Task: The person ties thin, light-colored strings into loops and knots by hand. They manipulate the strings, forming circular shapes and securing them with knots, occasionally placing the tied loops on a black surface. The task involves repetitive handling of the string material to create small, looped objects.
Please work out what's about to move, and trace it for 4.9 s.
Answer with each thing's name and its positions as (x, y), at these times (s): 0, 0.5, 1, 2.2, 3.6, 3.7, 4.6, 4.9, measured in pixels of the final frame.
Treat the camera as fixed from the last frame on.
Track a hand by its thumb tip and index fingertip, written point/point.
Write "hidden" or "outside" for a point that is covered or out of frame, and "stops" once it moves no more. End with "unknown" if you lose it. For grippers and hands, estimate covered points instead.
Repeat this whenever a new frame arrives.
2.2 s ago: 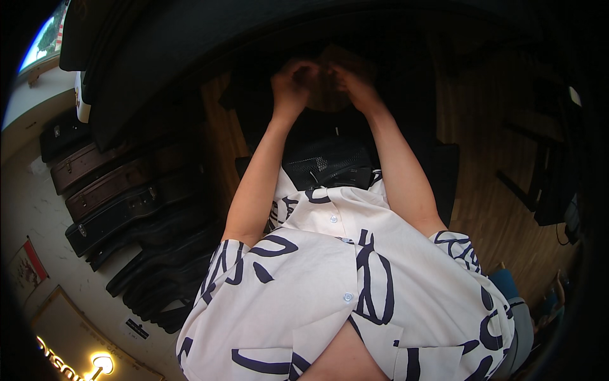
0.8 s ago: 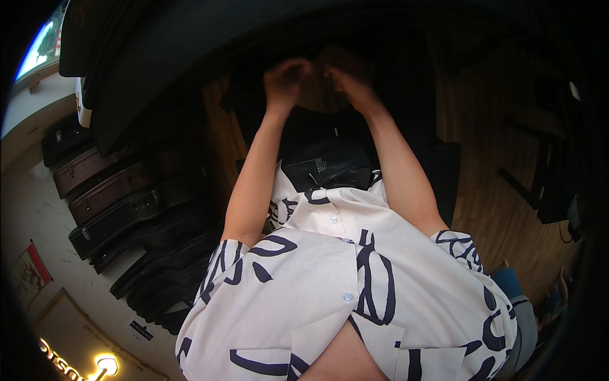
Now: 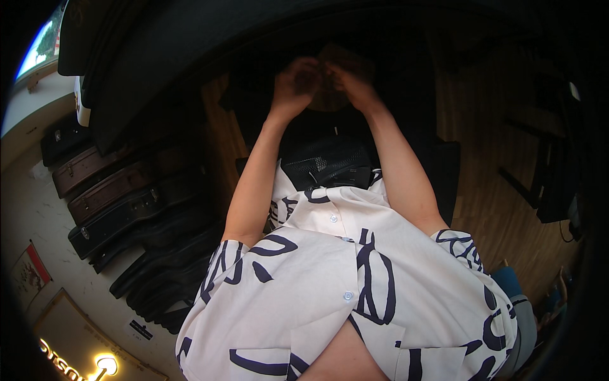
left hand: (318, 78)/(318, 68) (306, 68)/(308, 63) (317, 78)/(320, 74) (310, 78)/(310, 64) (264, 72)/(277, 62) (263, 75)/(276, 64) outside outside

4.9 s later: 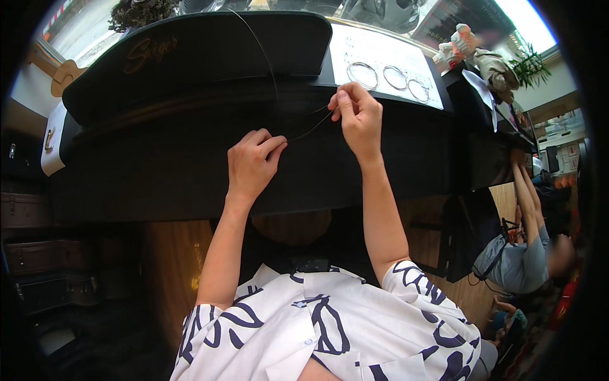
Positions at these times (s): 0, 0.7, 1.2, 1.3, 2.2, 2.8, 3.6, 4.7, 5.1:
thin silver instrument string: (306, 132) (387, 196) (370, 277) (349, 271) (337, 255) (312, 267) (338, 239) (339, 257) (344, 245)
left hand: (282, 142)/(282, 140) (273, 137)/(275, 129) (379, 301)/(390, 276) (353, 287)/(360, 278) (327, 266)/(329, 264) (316, 263)/(319, 262) (322, 258)/(325, 256) (320, 270)/(330, 266) (319, 277)/(318, 277)
right hand: (342, 90)/(335, 97) (541, 255)/(534, 232) (380, 287)/(370, 293) (358, 285)/(350, 291) (354, 240)/(347, 255) (333, 270)/(319, 289) (353, 247)/(337, 256) (338, 285)/(332, 291) (338, 265)/(333, 271)

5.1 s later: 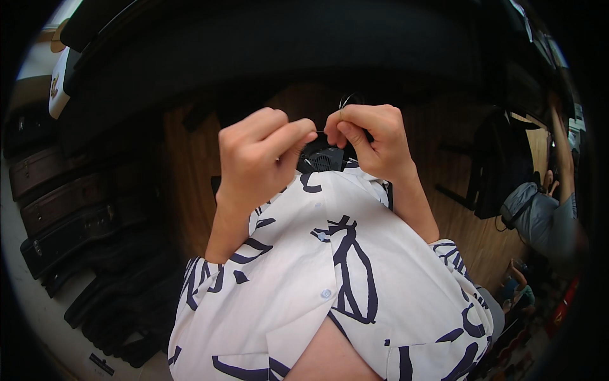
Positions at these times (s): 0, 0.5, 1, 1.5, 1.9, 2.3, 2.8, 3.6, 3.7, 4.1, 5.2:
thin silver instrument string: (348, 105) (341, 128) (365, 96) (330, 141) (333, 125) (334, 120) (330, 130) (330, 120) (330, 118) (333, 114) (324, 106)
left hand: (311, 133)/(306, 130) (322, 114)/(321, 109) (331, 137)/(336, 133) (319, 123)/(318, 121) (321, 116)/(336, 110) (317, 106)/(333, 130) (321, 113)/(321, 140) (313, 111)/(322, 109) (309, 112)/(321, 110) (308, 113)/(318, 110) (310, 107)/(325, 108)
right hand: (338, 122)/(331, 129) (346, 154)/(340, 173) (356, 96)/(343, 97) (333, 145)/(332, 166) (356, 122)/(346, 144) (353, 109)/(348, 133) (354, 120)/(351, 141) (357, 113)/(340, 131) (356, 111)/(338, 128) (358, 103)/(338, 119) (341, 94)/(316, 97)

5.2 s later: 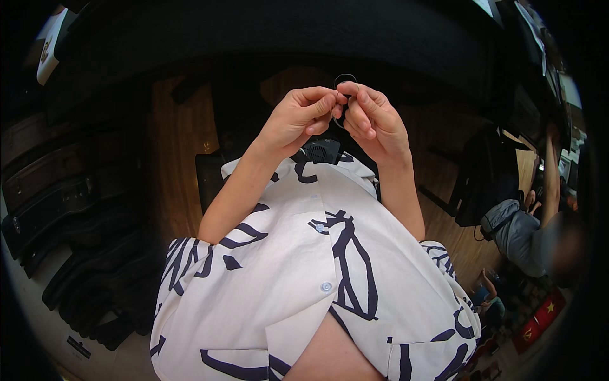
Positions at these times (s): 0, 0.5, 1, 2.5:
left hand: (330, 96)/(343, 99) (343, 109)/(349, 113) (337, 104)/(346, 110) (338, 106)/(344, 105)
right hand: (365, 89)/(339, 87) (356, 95)/(335, 88) (354, 95)/(333, 89) (357, 97)/(346, 108)

